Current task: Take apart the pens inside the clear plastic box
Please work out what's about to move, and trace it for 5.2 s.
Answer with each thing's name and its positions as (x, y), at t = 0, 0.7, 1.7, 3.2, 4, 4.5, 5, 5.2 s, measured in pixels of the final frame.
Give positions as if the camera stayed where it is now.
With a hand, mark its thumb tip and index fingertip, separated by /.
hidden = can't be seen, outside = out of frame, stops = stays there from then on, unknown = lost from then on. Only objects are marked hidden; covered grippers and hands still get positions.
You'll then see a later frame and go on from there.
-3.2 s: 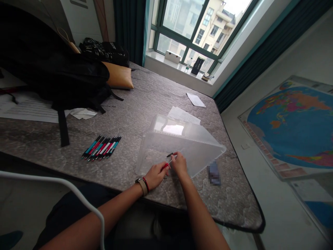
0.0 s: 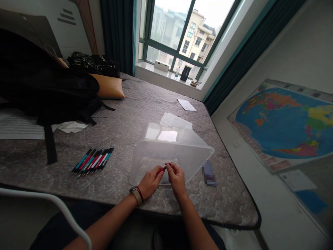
black pen grip section: (165, 168) (166, 168) (164, 166) (163, 166) (163, 166) (161, 162) stops
left hand: (164, 172)/(165, 175) (163, 172)/(164, 178) (162, 171)/(163, 173) (162, 170)/(164, 171) (162, 169)/(163, 174) (160, 168)/(161, 168) stops

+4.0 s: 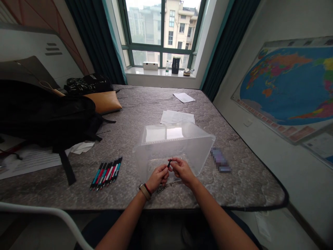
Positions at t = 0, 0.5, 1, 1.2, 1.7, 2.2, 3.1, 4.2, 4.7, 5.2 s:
small silver pen tip: hidden hidden (181, 159) (181, 159) (181, 159) (181, 159) (181, 158) (176, 160) (174, 164) (173, 164)
left hand: (168, 167)/(171, 171) (167, 166)/(168, 166) (171, 171)/(170, 168) (171, 170)/(169, 168) (170, 170)/(169, 167) (168, 172)/(172, 169) (169, 171)/(169, 172) (167, 175)/(167, 175) stops
right hand: (171, 163)/(168, 160) (172, 160)/(172, 159) (175, 165)/(174, 159) (173, 164)/(171, 160) (172, 162)/(170, 160) (174, 160)/(168, 160) (180, 160)/(178, 159) (177, 160)/(177, 158) (176, 163)/(176, 160) (174, 164)/(174, 159)

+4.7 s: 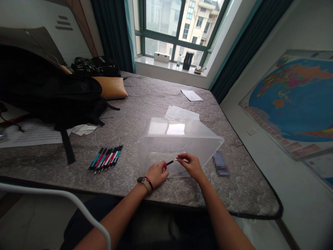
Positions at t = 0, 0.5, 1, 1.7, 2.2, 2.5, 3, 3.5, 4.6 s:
left hand: (166, 170)/(166, 170) (167, 171)/(167, 171) (170, 172)/(170, 172) (169, 170)/(169, 171) (170, 171)/(170, 172) (170, 171)/(170, 171) (171, 169)/(171, 170) (176, 170)/(173, 173) (171, 168)/(171, 168)
right hand: (178, 160)/(178, 157) (176, 160)/(176, 155) (175, 157)/(174, 156) (175, 157)/(173, 155) (174, 157)/(172, 157) (175, 157)/(173, 157) (174, 155)/(173, 157) (172, 159)/(168, 157) (173, 158)/(172, 160)

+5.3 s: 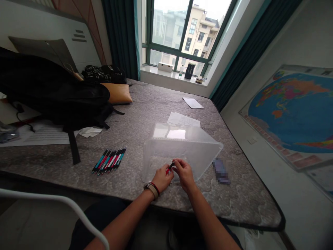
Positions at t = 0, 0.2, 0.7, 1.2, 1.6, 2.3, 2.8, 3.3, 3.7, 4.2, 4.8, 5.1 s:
black pen grip section: (171, 165) (172, 165) (172, 167) (172, 168) (173, 168) (167, 160) (166, 161) (162, 162) (164, 169) (158, 166) (173, 160) (176, 165)
small silver pen tip: hidden hidden hidden hidden hidden (168, 155) (166, 156) (160, 157) (159, 168) (154, 164) (175, 155) (179, 161)
left hand: (172, 172)/(172, 173) (173, 173)/(173, 173) (173, 174)/(173, 174) (173, 177)/(173, 178) (176, 178)/(175, 179) (175, 168)/(172, 170) (174, 167)/(173, 170) (169, 162)/(174, 166) (172, 165)/(173, 163) (172, 165)/(171, 167) (174, 169)/(174, 174) (175, 171)/(176, 176)
right hand: (176, 161)/(174, 161) (175, 161)/(173, 160) (175, 162)/(174, 164) (176, 163)/(175, 165) (177, 162)/(174, 162) (177, 163)/(174, 161) (176, 167)/(173, 166) (181, 161)/(181, 161) (181, 163)/(180, 162) (182, 163)/(182, 161) (182, 161)/(179, 162) (181, 161)/(177, 159)

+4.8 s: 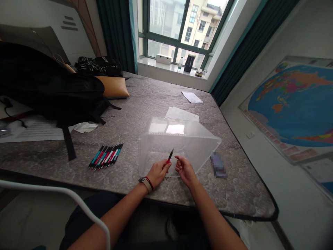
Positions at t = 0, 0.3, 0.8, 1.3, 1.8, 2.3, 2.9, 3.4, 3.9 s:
black pen grip section: (171, 155) (174, 160) (173, 161) (172, 162) (172, 162) (173, 160) stops
small silver pen tip: (173, 150) (176, 156) hidden hidden hidden hidden hidden hidden hidden

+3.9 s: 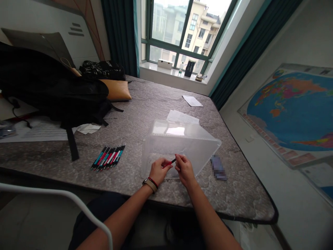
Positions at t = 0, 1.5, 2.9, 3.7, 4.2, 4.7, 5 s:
left hand: (172, 165)/(170, 164) (174, 165)/(172, 164) (171, 163)/(169, 170) (169, 166)/(167, 172) (170, 166)/(167, 173) (171, 166)/(167, 173) (172, 163)/(173, 169)
right hand: (177, 156)/(176, 157) (174, 155)/(176, 163) (172, 158)/(175, 164) (170, 161)/(172, 166) (169, 161)/(173, 166) (171, 159)/(173, 163) (180, 153)/(177, 156)

